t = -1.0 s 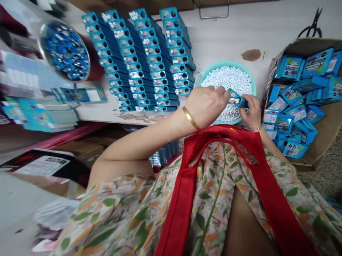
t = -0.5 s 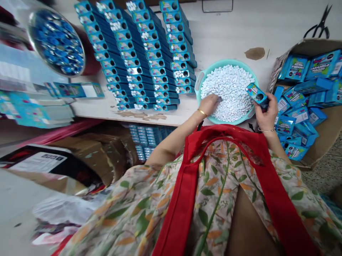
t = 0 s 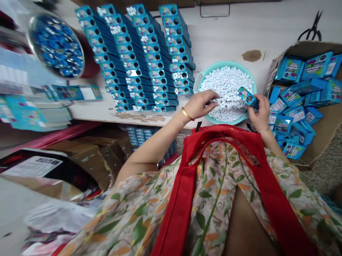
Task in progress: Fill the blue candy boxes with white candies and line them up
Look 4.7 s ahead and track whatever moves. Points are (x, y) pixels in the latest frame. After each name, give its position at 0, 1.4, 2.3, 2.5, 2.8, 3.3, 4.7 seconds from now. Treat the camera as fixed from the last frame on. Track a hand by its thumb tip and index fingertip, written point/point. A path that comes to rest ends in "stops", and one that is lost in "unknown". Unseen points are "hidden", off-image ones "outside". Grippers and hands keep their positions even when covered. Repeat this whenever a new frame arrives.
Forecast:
blue candy box: (248, 97) (249, 97) (227, 107) (222, 108) (179, 104) (184, 97) (185, 97)
narrow metal scoop: (222, 101) (222, 101) (227, 99) (218, 102) (175, 98) (179, 92) hidden
blue candy box: hidden hidden hidden hidden hidden (308, 88) (239, 100)
left hand: (216, 104)/(218, 100) (216, 104)/(217, 100) (222, 112)/(222, 96) (214, 112)/(214, 104) (178, 108)/(173, 104) (183, 100)/(177, 92) (225, 103)/(227, 101)
right hand: (248, 106)/(251, 96) (248, 105)/(252, 96) (227, 114)/(228, 104) (244, 103)/(250, 92) (298, 85)/(316, 76) (299, 91)/(321, 88) (245, 110)/(243, 99)

